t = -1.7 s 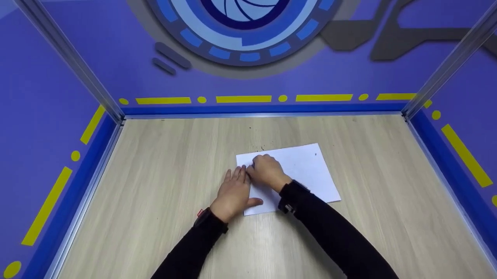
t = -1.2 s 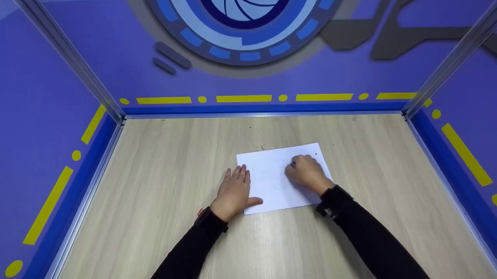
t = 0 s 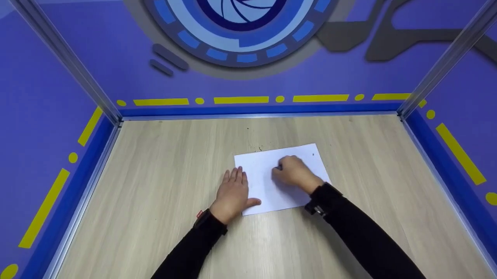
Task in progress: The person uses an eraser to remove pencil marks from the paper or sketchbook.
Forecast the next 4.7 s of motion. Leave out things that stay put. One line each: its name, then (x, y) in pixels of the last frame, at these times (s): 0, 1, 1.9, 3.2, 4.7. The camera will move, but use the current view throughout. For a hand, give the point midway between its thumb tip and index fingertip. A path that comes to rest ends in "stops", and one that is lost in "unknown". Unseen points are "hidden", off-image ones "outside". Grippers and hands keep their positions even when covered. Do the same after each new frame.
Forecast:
small dark blue eraser: (280, 167) (268, 166) (322, 167) (257, 167) (270, 170)
right hand: (281, 174) (271, 175) (324, 176) (261, 175) (272, 178)

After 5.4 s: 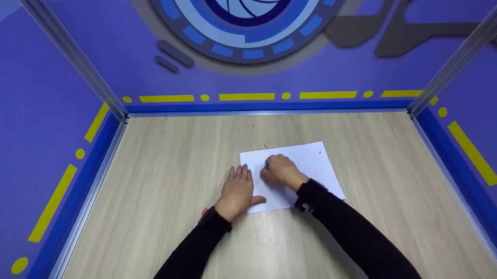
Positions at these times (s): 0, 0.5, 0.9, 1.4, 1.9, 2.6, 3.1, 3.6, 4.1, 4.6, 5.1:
small dark blue eraser: (266, 166) (309, 165) (321, 166) (289, 169) (260, 169) (306, 169) (319, 168) (277, 173) (260, 172) (301, 170) (329, 172)
right hand: (269, 176) (310, 174) (321, 174) (291, 177) (262, 178) (307, 177) (319, 176) (277, 182) (264, 182) (304, 178) (330, 181)

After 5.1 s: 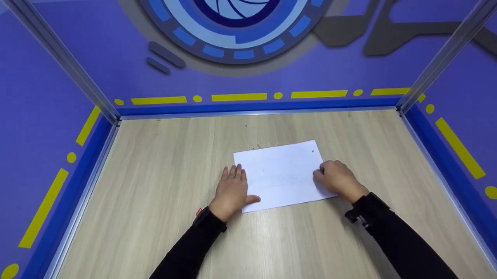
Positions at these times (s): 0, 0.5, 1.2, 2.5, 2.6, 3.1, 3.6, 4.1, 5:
small dark blue eraser: (322, 170) (289, 171) (253, 172) (311, 171) (305, 172) (264, 173) (259, 175) (310, 175) (268, 175)
right hand: (322, 178) (290, 178) (258, 182) (312, 178) (306, 179) (265, 183) (263, 184) (310, 183) (269, 184)

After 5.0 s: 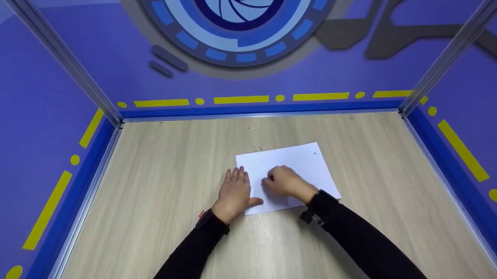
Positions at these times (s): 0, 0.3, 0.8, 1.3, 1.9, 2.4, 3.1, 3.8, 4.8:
small dark blue eraser: (270, 177) (256, 178) (289, 178) (324, 179) (293, 176) (256, 173) (297, 172) (314, 171) (259, 168)
right hand: (271, 186) (258, 189) (292, 187) (327, 187) (293, 183) (258, 183) (298, 181) (312, 180) (263, 178)

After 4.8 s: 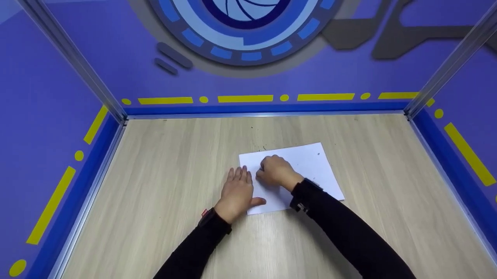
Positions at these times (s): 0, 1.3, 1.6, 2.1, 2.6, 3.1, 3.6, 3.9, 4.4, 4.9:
small dark blue eraser: (262, 167) (323, 175) (301, 174) (261, 169) (292, 166) (322, 167) (297, 176) (269, 180) (261, 180) (311, 179)
right hand: (266, 178) (324, 182) (302, 180) (264, 176) (295, 175) (321, 175) (296, 184) (269, 189) (264, 189) (312, 187)

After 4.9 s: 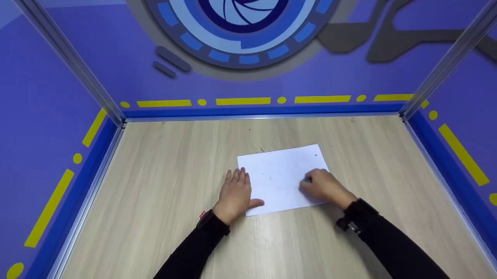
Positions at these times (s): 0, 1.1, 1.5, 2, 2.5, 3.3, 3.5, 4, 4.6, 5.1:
small dark blue eraser: (308, 180) (287, 183) (263, 185) (297, 183) (329, 184) (280, 184) (265, 186) (286, 185) (327, 186) (310, 183)
right hand: (310, 188) (288, 191) (267, 196) (301, 191) (330, 193) (282, 191) (267, 196) (290, 193) (330, 195) (310, 191)

